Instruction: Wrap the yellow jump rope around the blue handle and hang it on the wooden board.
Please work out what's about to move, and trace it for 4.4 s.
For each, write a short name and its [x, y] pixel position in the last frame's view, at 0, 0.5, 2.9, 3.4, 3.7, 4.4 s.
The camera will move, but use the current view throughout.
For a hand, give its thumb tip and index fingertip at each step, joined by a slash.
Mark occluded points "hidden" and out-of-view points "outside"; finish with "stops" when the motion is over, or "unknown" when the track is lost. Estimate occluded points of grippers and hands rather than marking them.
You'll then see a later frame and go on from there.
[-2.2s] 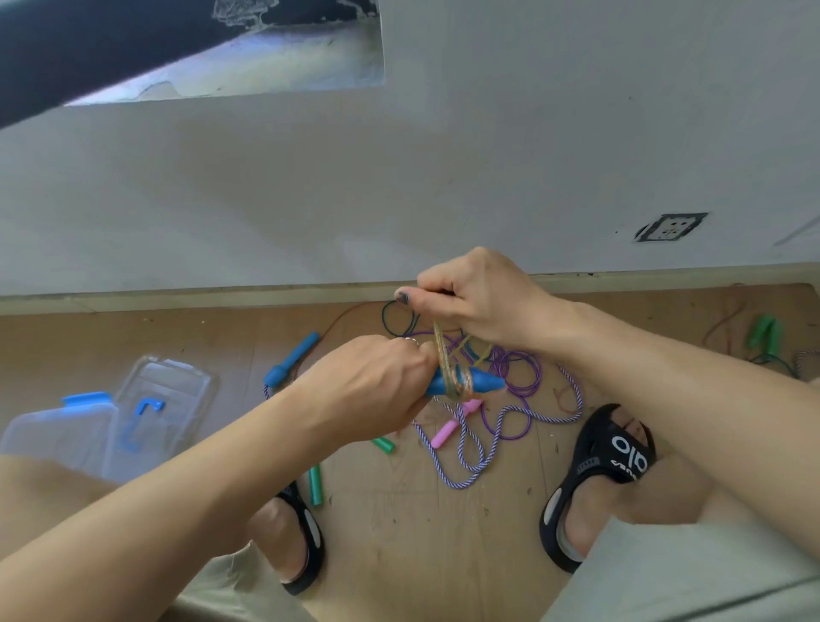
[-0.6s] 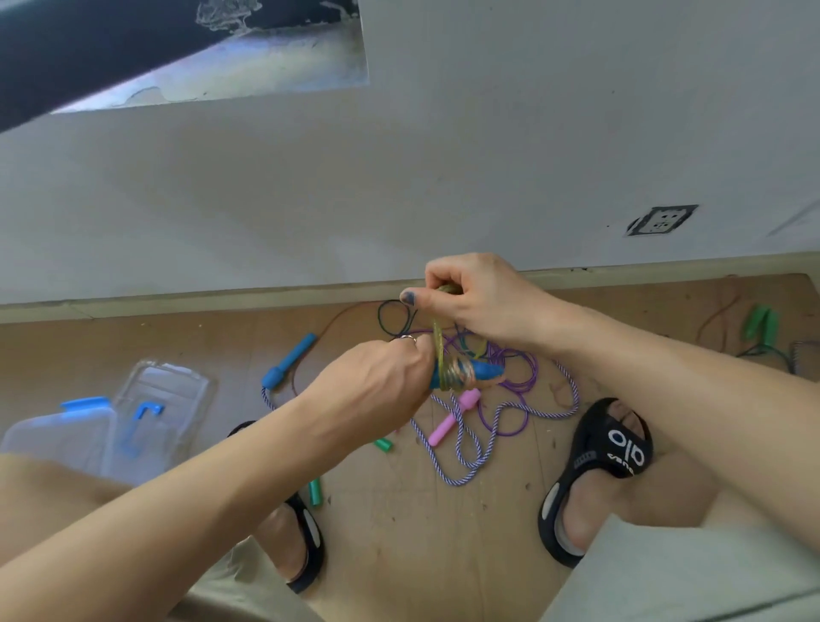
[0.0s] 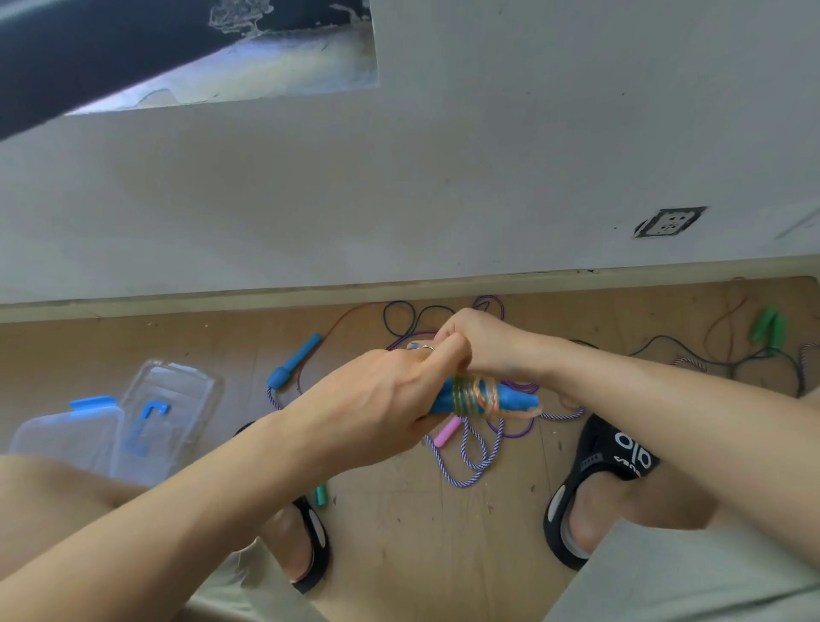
yellow jump rope with blue handles: [474, 396] [425, 322] [426, 324] [400, 338] [459, 392] [396, 309]
left hand: [448, 399]/[451, 363] [422, 341]/[392, 319] [412, 348]/[407, 314] [377, 357]/[375, 340] [428, 396]/[432, 383] [404, 346]/[398, 331]
right hand: [442, 363]/[461, 375] [425, 327]/[395, 335] [415, 350]/[445, 370] [414, 313]/[465, 343] [402, 305]/[460, 326] [429, 308]/[470, 349]

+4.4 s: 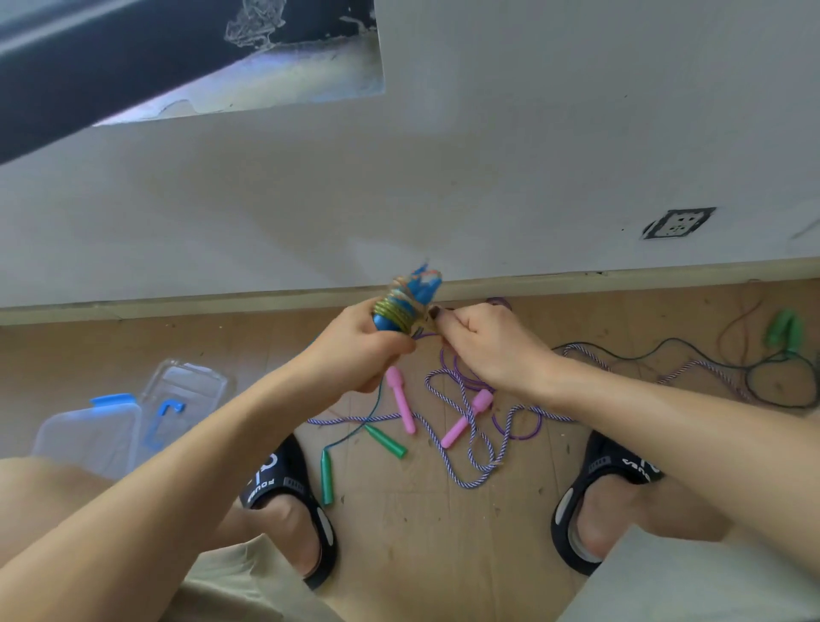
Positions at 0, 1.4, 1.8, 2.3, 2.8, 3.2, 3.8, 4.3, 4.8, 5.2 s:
yellow jump rope with blue handles: [401, 308] [358, 301] [431, 387] [444, 380] [374, 314] [412, 365] [394, 324] [420, 342] stops
left hand: [408, 343]/[402, 329] [369, 336]/[356, 326] [402, 403]/[416, 397] [438, 395]/[438, 389] [386, 349]/[381, 342] [398, 378]/[394, 379] [404, 363]/[393, 351] [406, 368]/[408, 364] [467, 354]/[448, 354] [445, 340]/[441, 354]
right hand: [433, 307]/[473, 347] [431, 292]/[485, 321] [413, 282]/[476, 304] [416, 323]/[468, 343] [417, 326]/[468, 347] [402, 343]/[448, 350] [433, 312]/[486, 330] [431, 295]/[476, 319] [415, 301]/[447, 333] [409, 307]/[438, 330]

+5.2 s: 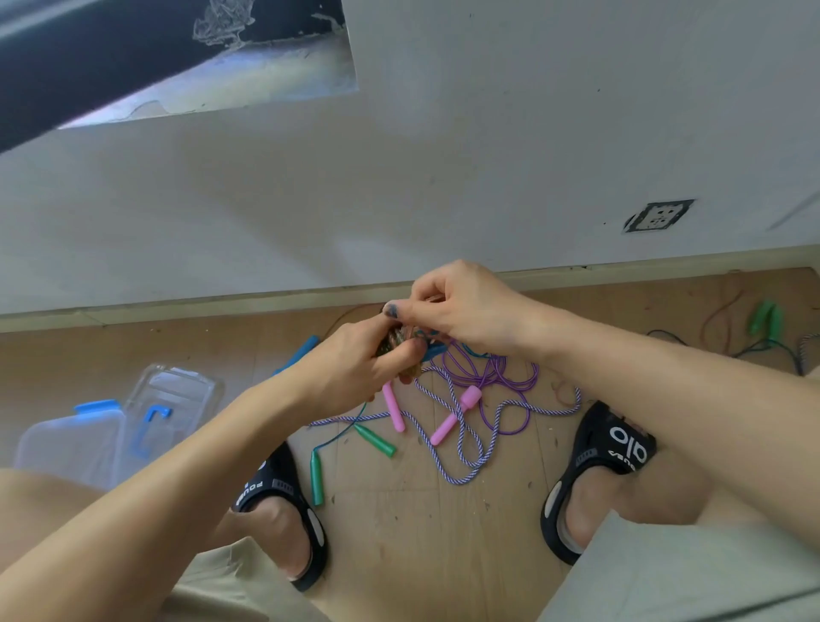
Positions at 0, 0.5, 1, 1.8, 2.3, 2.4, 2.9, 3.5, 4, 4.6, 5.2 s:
yellow jump rope with blue handles: [402, 340] [384, 321] [371, 317] [392, 317] [399, 306] [401, 305] [396, 298] [390, 295] [385, 295] [377, 290] [391, 295]
left hand: [423, 338]/[419, 352] [396, 319]/[378, 334] [385, 314]/[370, 321] [417, 318]/[412, 317] [421, 304]/[398, 300] [420, 302]/[394, 293] [413, 296]/[389, 285] [406, 297]/[384, 281] [406, 297]/[383, 279] [401, 285]/[382, 278] [415, 297]/[395, 280]
right hand: [385, 305]/[416, 327] [423, 294]/[421, 297] [436, 318]/[409, 319] [383, 289]/[375, 255] [437, 282]/[452, 254] [441, 279]/[444, 254] [430, 274]/[412, 259] [420, 292]/[420, 277] [414, 282]/[414, 282] [413, 275]/[411, 271] [420, 282]/[429, 283]

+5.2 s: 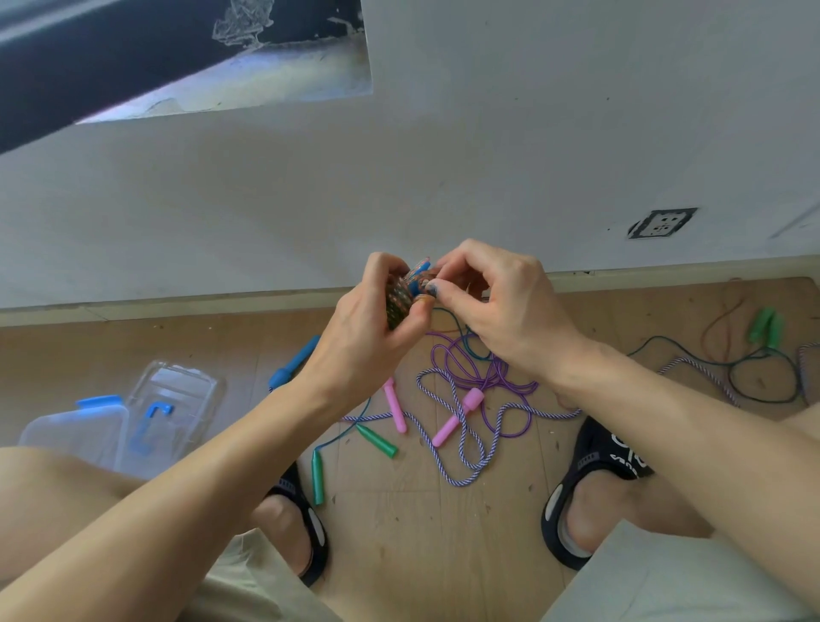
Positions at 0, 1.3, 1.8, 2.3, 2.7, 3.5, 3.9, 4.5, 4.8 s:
yellow jump rope with blue handles: [404, 294] [402, 308] [402, 299] [424, 349] [419, 337] [467, 309] [514, 265] outside outside
left hand: [427, 296]/[408, 279] [427, 318]/[410, 296] [424, 313]/[407, 289] [441, 365]/[431, 341] [440, 344]/[424, 341] [496, 305]/[489, 310] [525, 216]/[526, 217] outside unknown
right hand: [433, 281]/[442, 283] [439, 297]/[447, 296] [432, 288]/[434, 268] [395, 306]/[396, 287] [424, 300]/[424, 292] [456, 254]/[451, 233] [532, 191]/[520, 160] outside unknown

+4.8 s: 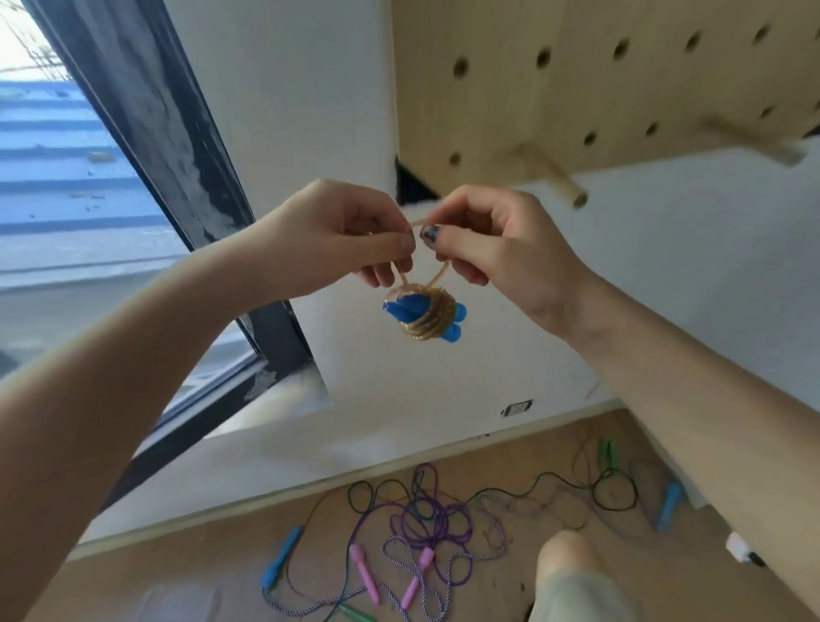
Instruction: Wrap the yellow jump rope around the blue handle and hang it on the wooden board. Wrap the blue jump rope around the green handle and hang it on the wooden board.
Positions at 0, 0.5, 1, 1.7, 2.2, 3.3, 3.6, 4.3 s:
yellow jump rope with blue handles: [427, 312] [443, 48] outside outside outside outside hidden hidden
left hand: [405, 244]/[409, 253] outside outside outside outside [403, 314]/[403, 326] [389, 487]/[390, 495] [399, 532]/[405, 524]
right hand: [430, 235]/[430, 241] outside outside outside outside [442, 364]/[436, 361] [436, 516]/[428, 512] [436, 542]/[436, 524]

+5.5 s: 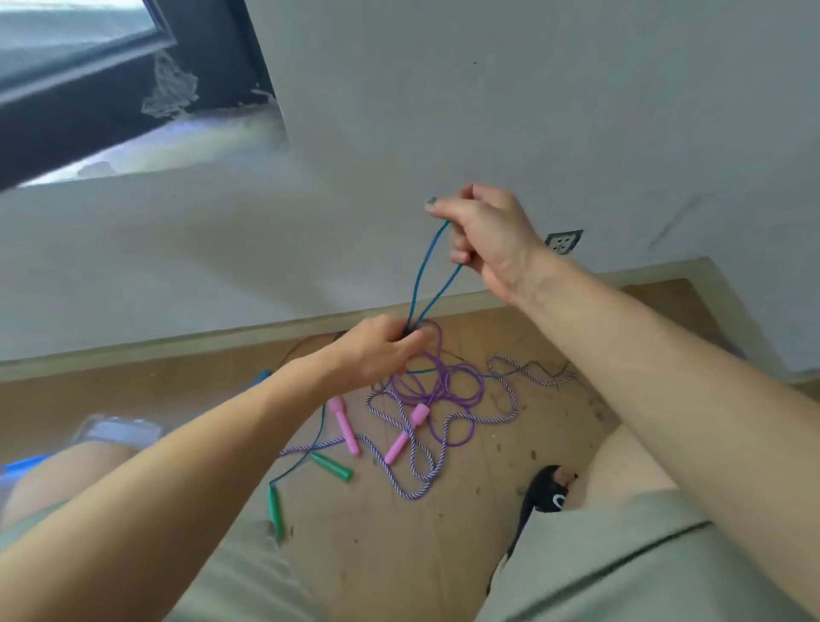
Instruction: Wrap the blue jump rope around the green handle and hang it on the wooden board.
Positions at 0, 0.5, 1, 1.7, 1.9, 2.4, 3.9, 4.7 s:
blue jump rope with green handles: [423, 301] [404, 341] [390, 317] [390, 310] [400, 325] [413, 330] [445, 318] [468, 307]
left hand: [433, 330]/[411, 356] [428, 298]/[423, 319] [354, 314]/[332, 334] [362, 308]/[337, 330] [382, 307]/[365, 328] [406, 311]/[394, 335] [420, 305]/[402, 320] [461, 302]/[436, 312]
right hand: [429, 205]/[466, 202] [397, 249]/[391, 288] [456, 285]/[451, 288] [439, 276]/[453, 282] [369, 270]/[370, 300] [402, 277]/[394, 305] [452, 293]/[451, 322] [474, 304]/[484, 316]

